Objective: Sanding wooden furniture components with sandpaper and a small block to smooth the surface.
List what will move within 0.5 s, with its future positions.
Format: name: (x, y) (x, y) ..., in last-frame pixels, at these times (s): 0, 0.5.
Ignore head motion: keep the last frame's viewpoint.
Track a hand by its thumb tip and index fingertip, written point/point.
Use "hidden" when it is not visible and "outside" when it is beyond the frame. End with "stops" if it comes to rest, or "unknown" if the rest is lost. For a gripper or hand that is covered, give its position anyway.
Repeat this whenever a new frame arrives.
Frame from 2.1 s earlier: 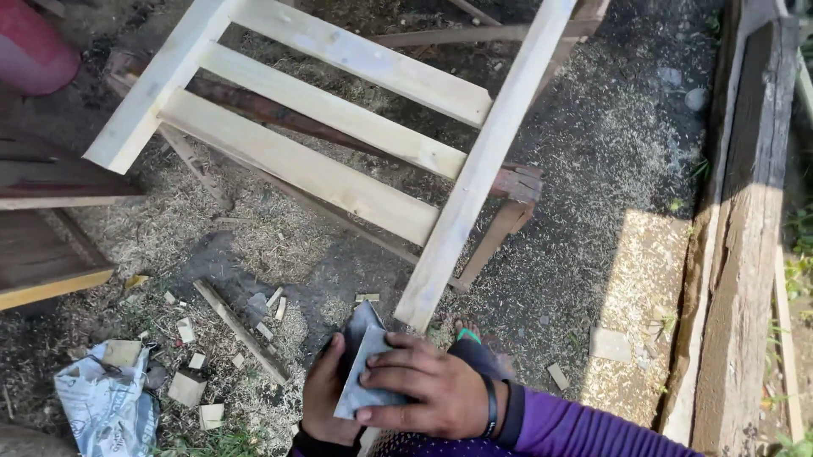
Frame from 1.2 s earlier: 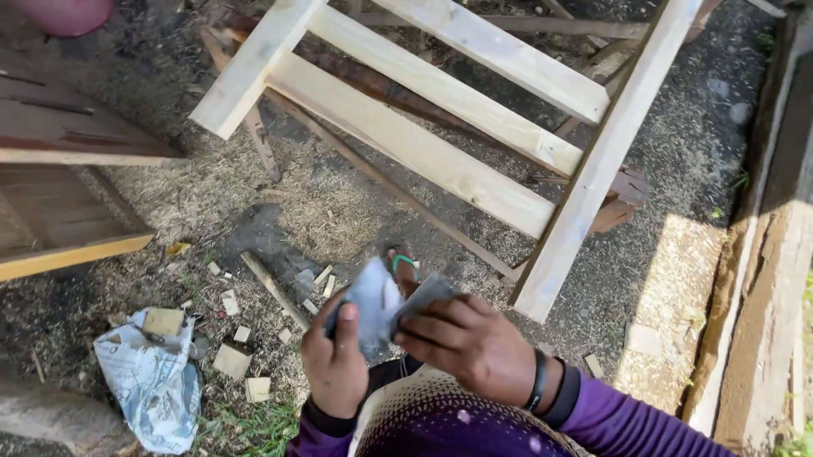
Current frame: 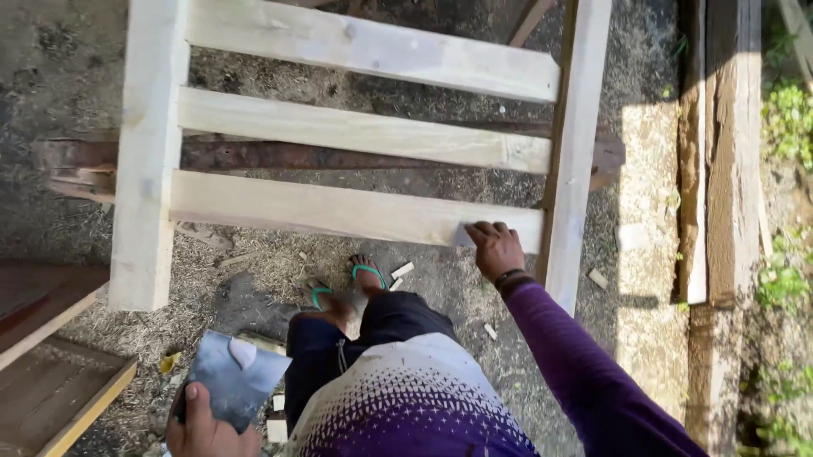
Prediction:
metal scraper with a blob of putty: (234, 378) (181, 305)
metal putty scraper with a dark grip: (467, 235) (481, 276)
left hand: (235, 413)/(222, 406) (156, 280)/(180, 291)
right hand: (487, 243)/(467, 226) (486, 273)/(495, 271)

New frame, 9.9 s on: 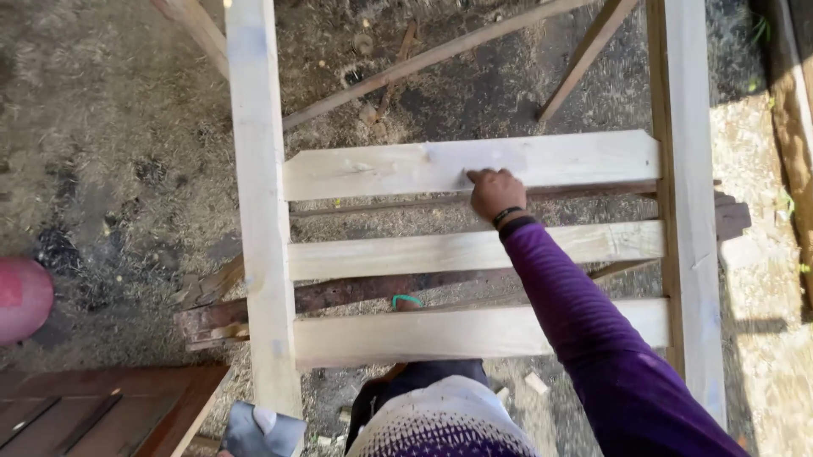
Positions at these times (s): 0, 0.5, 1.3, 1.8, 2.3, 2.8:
metal putty scraper with a dark grip: (471, 176) (370, 304) outside outside (251, 455) (242, 410)
right hand: (482, 183)/(472, 177) (381, 288)/(369, 287) outside outside outside (258, 423)/(241, 409)

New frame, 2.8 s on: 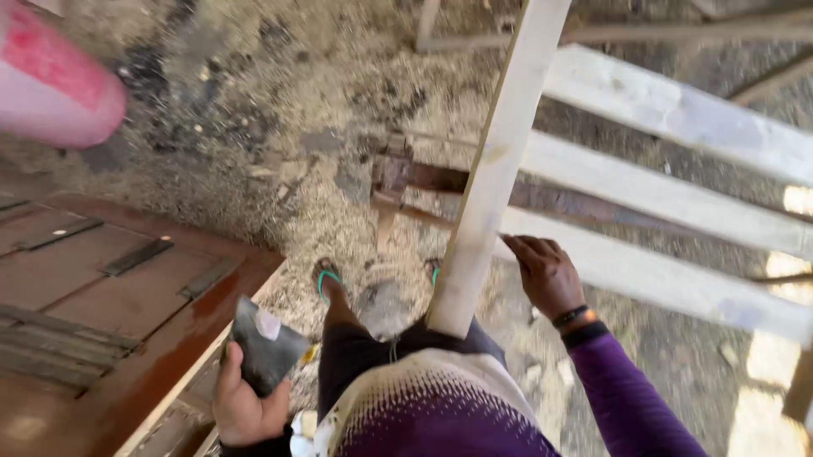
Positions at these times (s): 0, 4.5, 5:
metal putty scraper with a dark grip: (506, 240) outside outside
right hand: (521, 256)/(507, 238) outside outside

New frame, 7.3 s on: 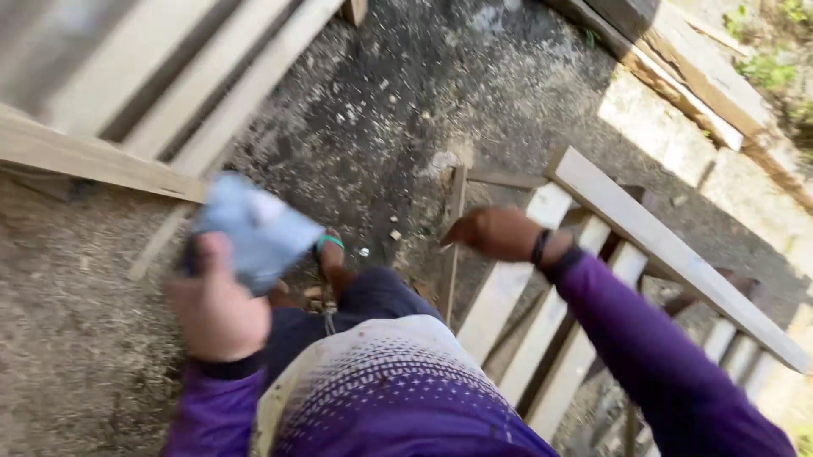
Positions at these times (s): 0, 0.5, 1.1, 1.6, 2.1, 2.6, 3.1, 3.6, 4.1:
metal scraper with a blob of putty: (254, 235) (186, 378) (178, 367) (189, 368) (188, 358) (183, 358) (182, 358) (229, 284) (372, 241)
metal putty scraper with a dark grip: (448, 244) (490, 248) hidden hidden hidden hidden hidden (388, 218) (400, 228)
left hand: (219, 235)/(238, 235) (152, 378)/(166, 361) (139, 386)/(147, 370) (145, 384)/(156, 350) (145, 370)/(156, 354) (143, 370)/(156, 351) (132, 373)/(144, 347) (202, 322)/(209, 294) (382, 289)/(379, 252)
right hand: (474, 235)/(444, 246) (495, 240)/(490, 241) (497, 249)/(496, 245) (511, 224)/(507, 227) (506, 237)/(510, 235) (508, 251)/(510, 245) (485, 266)/(490, 263) (403, 208)/(383, 188) (404, 212)/(370, 187)

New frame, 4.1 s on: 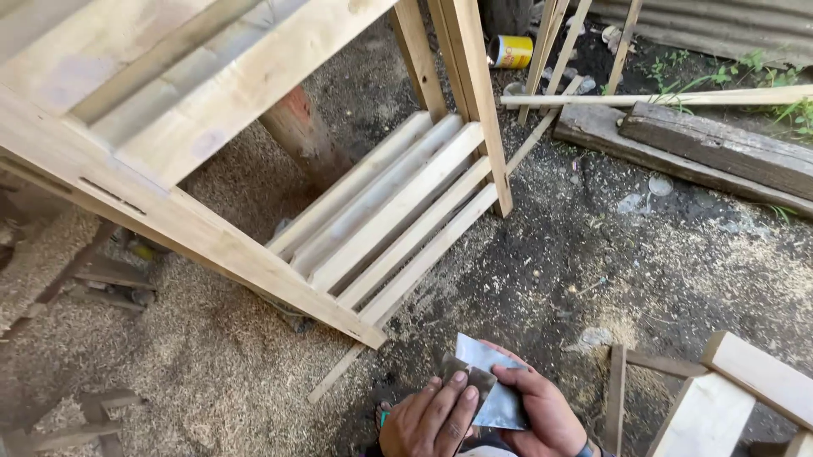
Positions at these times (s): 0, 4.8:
metal putty scraper with a dark grip: (497, 381) (423, 82)
right hand: (499, 368)/(477, 346) (428, 81)/(426, 84)

